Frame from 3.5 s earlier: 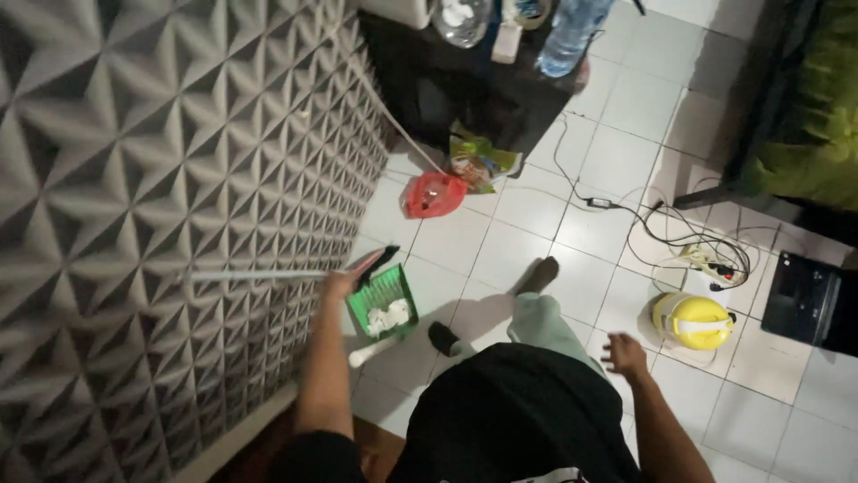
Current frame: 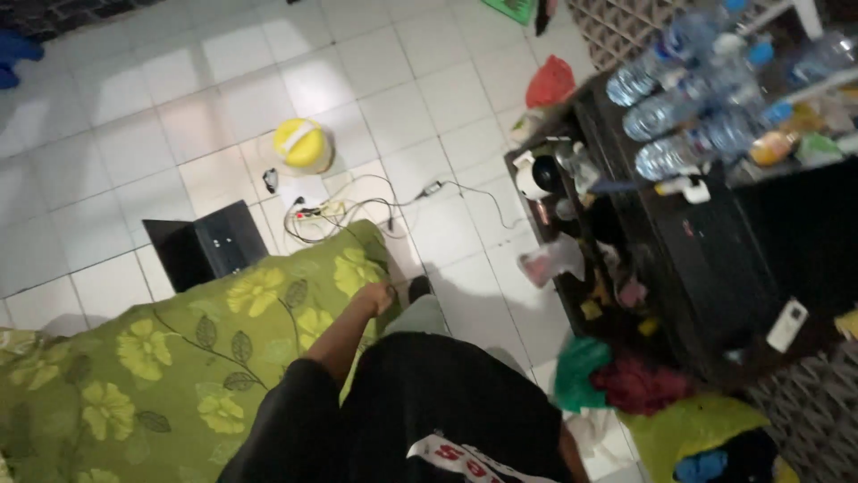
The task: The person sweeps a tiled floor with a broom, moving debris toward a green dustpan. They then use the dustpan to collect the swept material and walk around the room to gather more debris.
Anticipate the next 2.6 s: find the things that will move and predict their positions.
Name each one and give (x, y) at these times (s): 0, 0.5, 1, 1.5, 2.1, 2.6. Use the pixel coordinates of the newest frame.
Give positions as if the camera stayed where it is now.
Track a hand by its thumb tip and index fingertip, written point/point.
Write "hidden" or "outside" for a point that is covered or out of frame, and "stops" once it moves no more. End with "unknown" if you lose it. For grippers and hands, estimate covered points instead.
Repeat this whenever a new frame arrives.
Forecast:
left hand: (395, 297)/(390, 291) (353, 261)/(351, 266) (428, 65)/(425, 74) outside outside outside

